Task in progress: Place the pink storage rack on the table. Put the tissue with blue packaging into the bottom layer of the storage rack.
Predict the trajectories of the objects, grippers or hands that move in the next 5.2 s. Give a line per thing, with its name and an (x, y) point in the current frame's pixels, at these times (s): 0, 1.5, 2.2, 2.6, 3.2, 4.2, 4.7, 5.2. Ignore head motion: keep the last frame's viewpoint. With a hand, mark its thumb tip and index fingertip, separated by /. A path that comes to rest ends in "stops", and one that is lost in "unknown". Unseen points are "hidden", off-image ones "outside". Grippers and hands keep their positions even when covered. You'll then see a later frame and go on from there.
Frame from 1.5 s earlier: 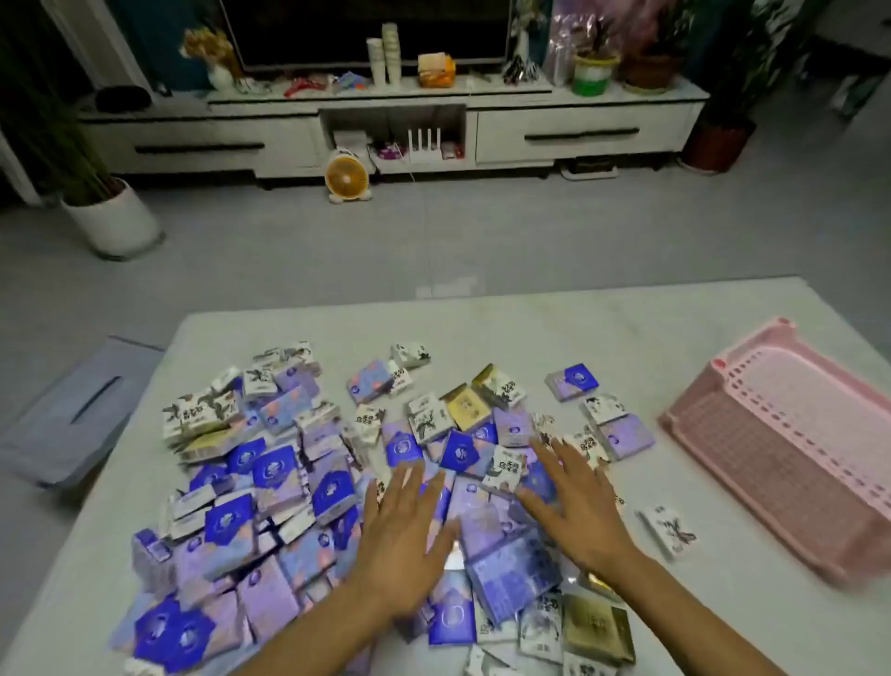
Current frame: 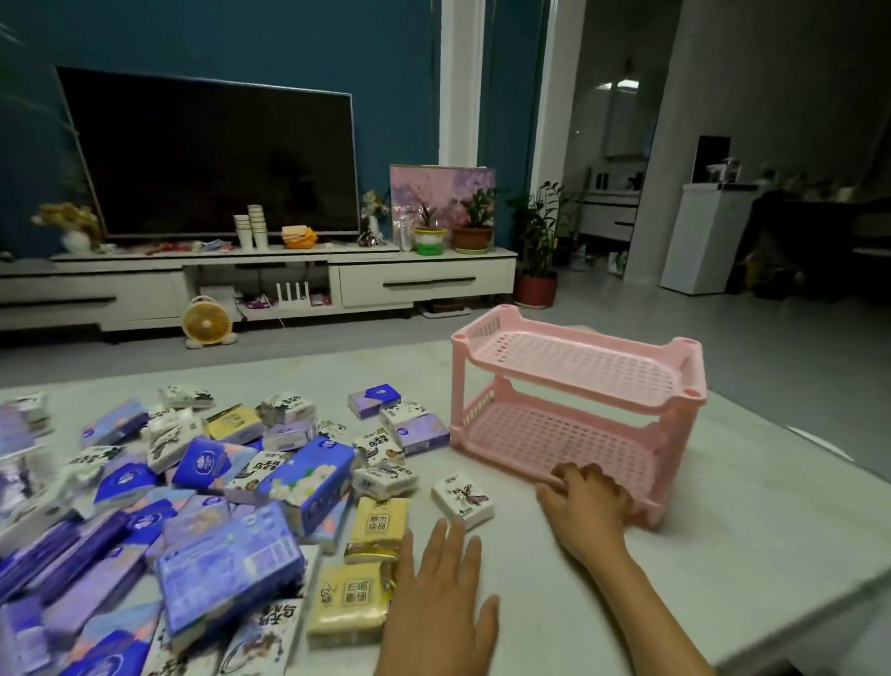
pink two-tier storage rack: (574, 411) (573, 441) stops
blue and pastel tissue pack: (111, 647) (111, 647) (111, 647) (111, 647) outside outside (472, 566) (481, 491)
purple floral tissue pack: (22, 638) (22, 638) (22, 638) (22, 638) outside (291, 599) (413, 510) (434, 480)
left hand: (492, 624)/(464, 600) outside/(351, 647) outside/(346, 671) outside/(133, 608) outside/(27, 597) (307, 520)/(329, 591) (400, 505)/(412, 516) (425, 489)/(433, 489)
right hand: (541, 476)/(552, 461) (416, 621)/(386, 515) (440, 672)/(385, 571) (288, 610)/(278, 559) outside/(58, 607) outside/(410, 670) unknown

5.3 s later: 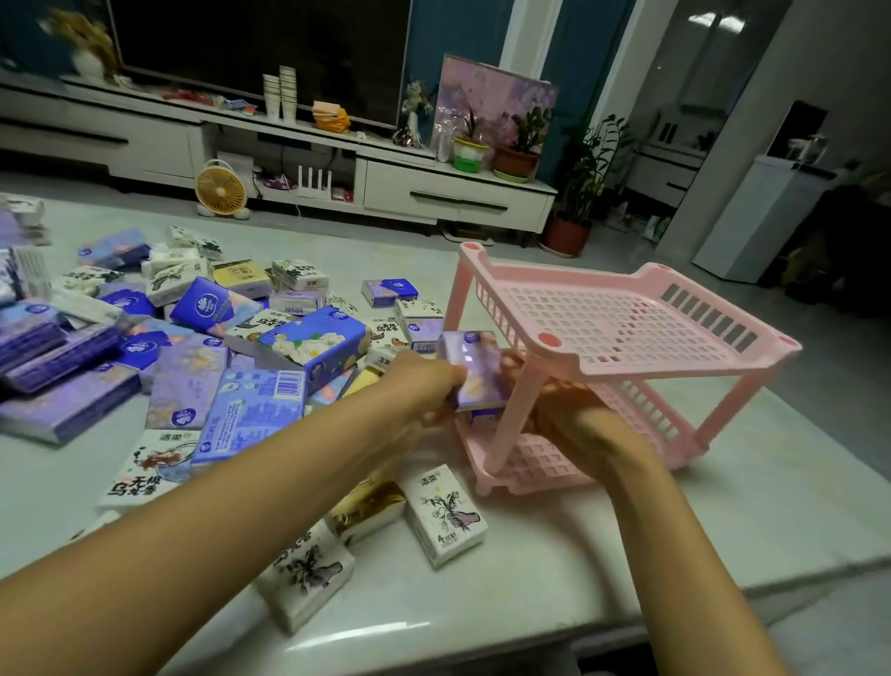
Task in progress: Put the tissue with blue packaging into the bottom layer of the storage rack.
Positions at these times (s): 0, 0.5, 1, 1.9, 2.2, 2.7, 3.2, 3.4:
purple floral tissue pack: (475, 369) (513, 386) (508, 385) (532, 391) stops
blue and pastel tissue pack: hidden hidden hidden hidden hidden (74, 342) (94, 341) (131, 360)
blue tissue pack: outside outside outside outside outside (60, 357) (69, 358) (105, 398)
left hand: (460, 377)/(466, 384) (469, 394)/(468, 361) (467, 394)/(472, 367) (372, 340)/(392, 332) outside outside outside outside
right hand: (500, 380)/(481, 383) (532, 394)/(527, 406) (487, 432)/(496, 395) (501, 491)/(515, 529) outside outside/(16, 311) outside outside/(26, 306)

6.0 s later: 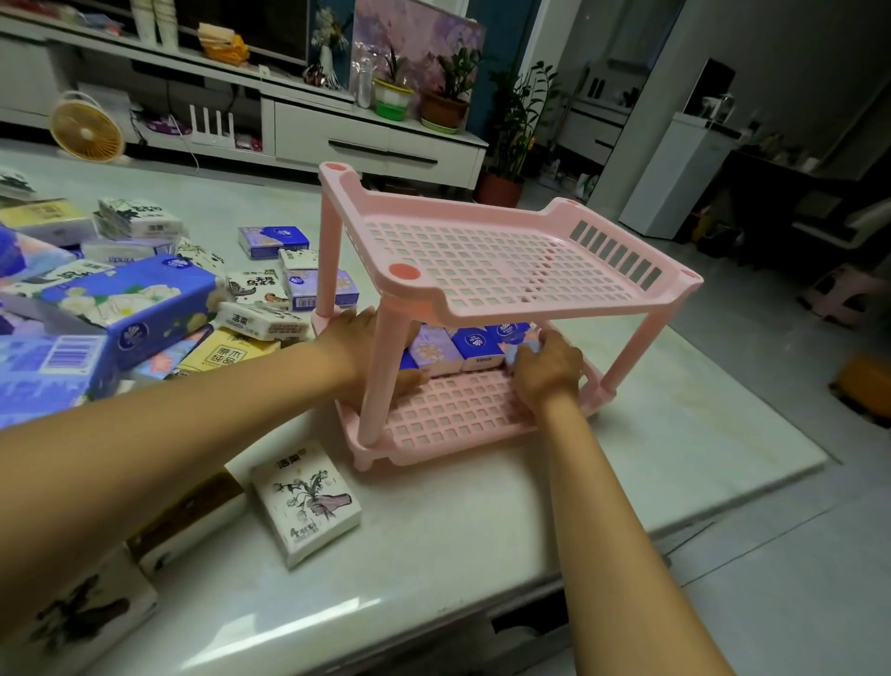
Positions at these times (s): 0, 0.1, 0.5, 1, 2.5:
right hand: (523, 344)/(533, 331) (514, 344)/(523, 340) (476, 347)/(486, 344) (471, 339)/(472, 330) outside

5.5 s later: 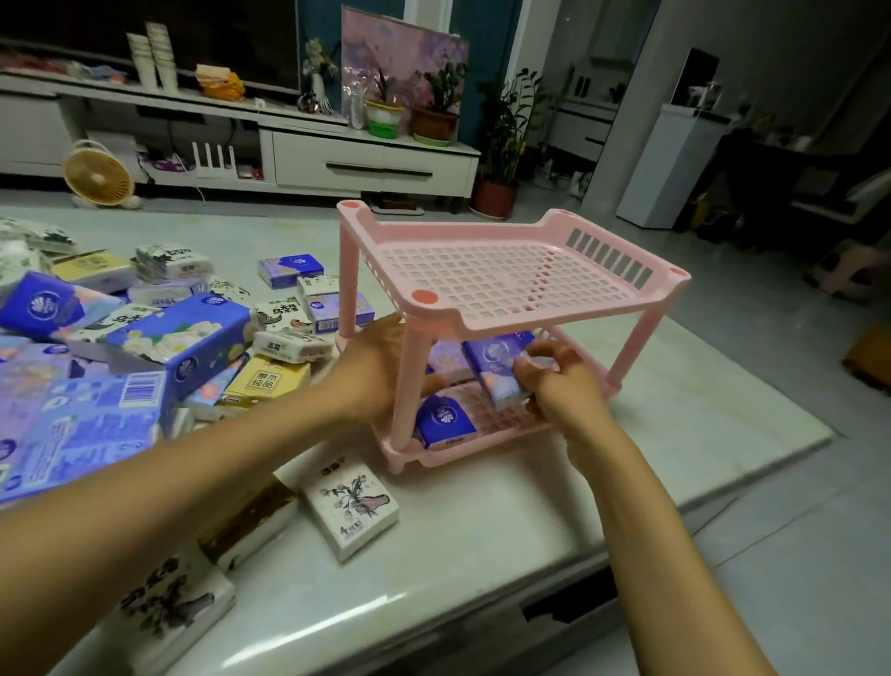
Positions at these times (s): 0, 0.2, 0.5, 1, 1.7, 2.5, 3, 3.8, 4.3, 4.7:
blue and pastel tissue pack: (501, 365) (502, 391) (474, 390) stops
purple floral tissue pack: hidden hidden hidden hidden outside outside outside outside (444, 517) (493, 502)
purple and blue tissue pack: hidden hidden hidden hidden outside outside outside (304, 559) (524, 375) (509, 368)
right hand: (516, 359)/(517, 353) (522, 384)/(518, 373) (497, 385)/(504, 377) (483, 380)/(496, 380) (279, 532)/(261, 563) outside outside outside/(294, 493) (518, 401)/(520, 339) (503, 376)/(506, 357)

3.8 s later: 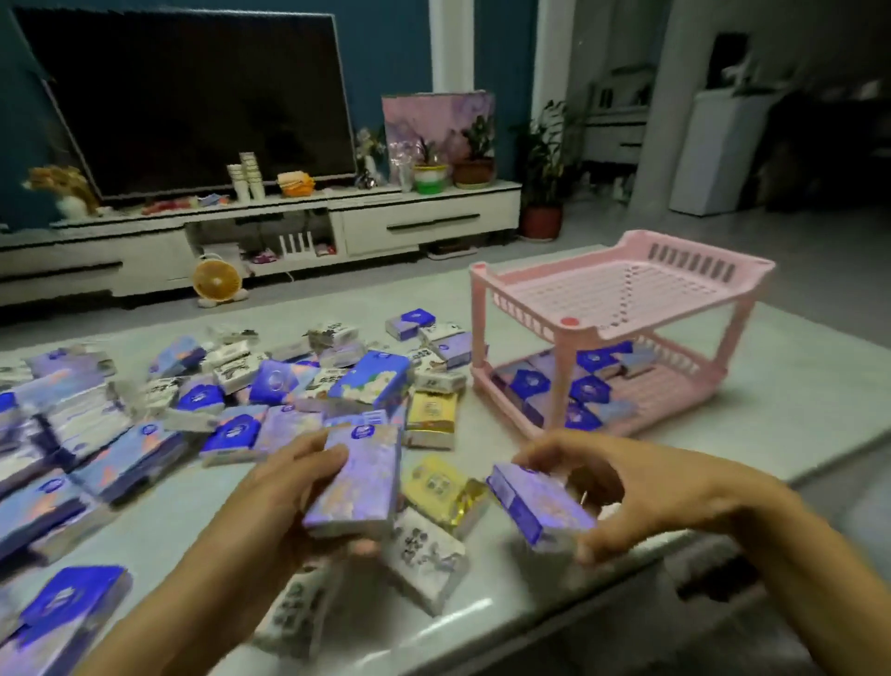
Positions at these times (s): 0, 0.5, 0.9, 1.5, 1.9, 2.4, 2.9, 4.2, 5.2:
purple floral tissue pack: (356, 478) (609, 480) (641, 470) (651, 417) (682, 366) (669, 373) (655, 370) (672, 378) (672, 378)
purple and blue tissue pack: (539, 507) (636, 375) (622, 371) (635, 385) (635, 385) (635, 385) (635, 385) (635, 385) hidden
blue and lilac tissue pack: (63, 613) (63, 613) (63, 613) (63, 613) (63, 613) (63, 613) (63, 613) (63, 613) (89, 593)
pastel blue tissue pack: outside outside outside outside outside outside outside outside (51, 607)
left hand: (354, 452)/(367, 436) (586, 463)/(617, 451) (623, 453)/(645, 437) (635, 408)/(625, 381) (661, 365)/(641, 346) (650, 389)/(635, 360) (648, 388)/(630, 361) (371, 573)/(392, 538) outside/(20, 495)
right hand: (574, 574)/(511, 471) (636, 398)/(625, 346) (619, 378)/(616, 362) (670, 343)/(661, 355) (705, 377)/(706, 373) (693, 365)/(693, 366) (649, 386)/(647, 385) (508, 496)/(486, 479) (14, 653)/(52, 557)

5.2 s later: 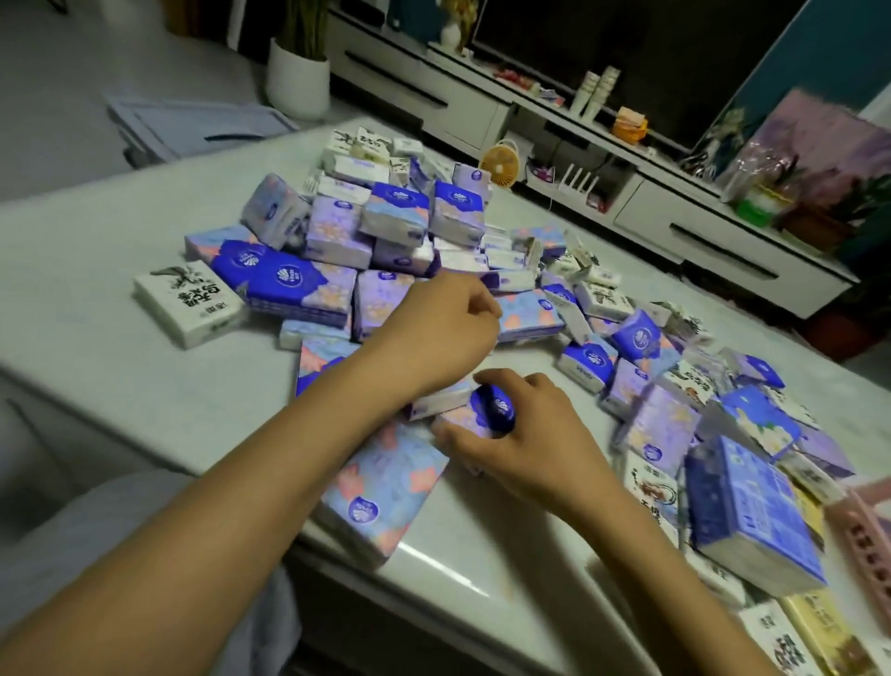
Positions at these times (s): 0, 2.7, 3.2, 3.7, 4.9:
blue and lilac tissue pack: (477, 415) outside outside outside hidden
pastel blue tissue pack: (443, 397) outside outside outside hidden
left hand: (487, 305)/(507, 309) outside outside outside (442, 260)/(478, 273)
right hand: (436, 422)/(466, 362) outside unknown

